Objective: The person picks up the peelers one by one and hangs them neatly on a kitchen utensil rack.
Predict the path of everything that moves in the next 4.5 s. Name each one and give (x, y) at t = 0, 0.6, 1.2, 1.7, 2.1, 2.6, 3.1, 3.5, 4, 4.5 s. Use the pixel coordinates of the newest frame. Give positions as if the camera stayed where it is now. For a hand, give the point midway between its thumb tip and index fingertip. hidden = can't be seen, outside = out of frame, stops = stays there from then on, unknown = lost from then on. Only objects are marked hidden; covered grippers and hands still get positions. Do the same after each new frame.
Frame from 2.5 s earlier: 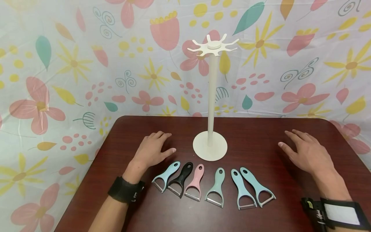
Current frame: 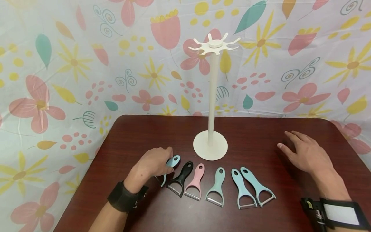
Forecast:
light blue peeler: (168, 168) (169, 164) (171, 162) (173, 161) (174, 158) (175, 154) (179, 147) (184, 141) (186, 130) (187, 121)
left hand: (177, 165) (178, 162) (180, 160) (181, 160) (182, 157) (184, 153) (188, 145) (192, 139) (194, 129) (194, 119)
right hand: (288, 139) (284, 138) (271, 130) (255, 122) (242, 119) (231, 116) (220, 115) (214, 116) (210, 114) (209, 112)

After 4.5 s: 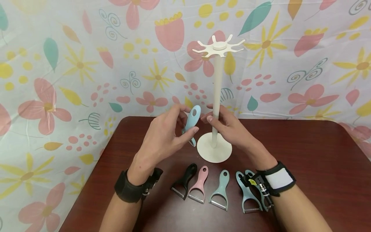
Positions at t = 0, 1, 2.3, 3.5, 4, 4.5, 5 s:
light blue peeler: (191, 123) (194, 99) (202, 72) (206, 74) stops
left hand: (198, 121) (199, 96) (210, 68) (213, 70) (212, 74) (207, 86) (203, 104)

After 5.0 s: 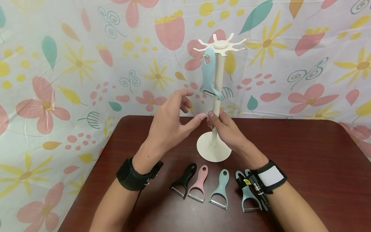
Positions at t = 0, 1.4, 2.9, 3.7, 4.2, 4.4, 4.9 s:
black peeler: (185, 179) (185, 179) (187, 177) (187, 175) (186, 165) (185, 159) (184, 143)
left hand: (203, 104) (198, 148) (196, 172) (195, 169) (195, 160) (194, 155) (193, 139)

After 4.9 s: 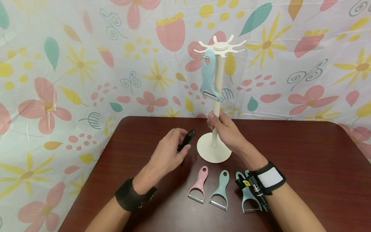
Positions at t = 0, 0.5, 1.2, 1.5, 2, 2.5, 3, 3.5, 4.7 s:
black peeler: (184, 143) (186, 123) (186, 88) (186, 77) (192, 66) (197, 65) (198, 67) (199, 70) (199, 72)
left hand: (194, 140) (194, 118) (191, 84) (192, 74) (198, 61) (202, 60) (203, 62) (205, 64) (203, 70)

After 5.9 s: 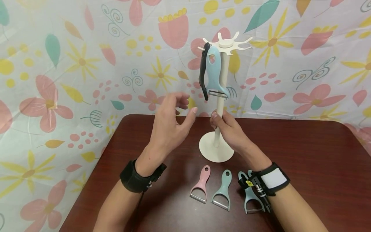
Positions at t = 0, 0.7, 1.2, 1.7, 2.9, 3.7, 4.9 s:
pink peeler: (202, 182) (202, 182) (202, 182) (202, 182) (205, 178) (204, 177) (198, 160)
left hand: (197, 104) (203, 129) (209, 143) (211, 157) (212, 172) (209, 173) (206, 155)

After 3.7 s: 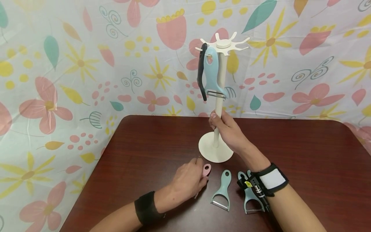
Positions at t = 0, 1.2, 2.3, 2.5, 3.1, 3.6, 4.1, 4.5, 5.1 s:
pink peeler: (203, 177) (197, 160) (184, 123) (183, 117) (183, 101) (182, 93) (185, 84) (189, 72) (194, 61)
left hand: (209, 173) (205, 155) (191, 118) (189, 112) (189, 97) (189, 88) (191, 79) (195, 68) (201, 57)

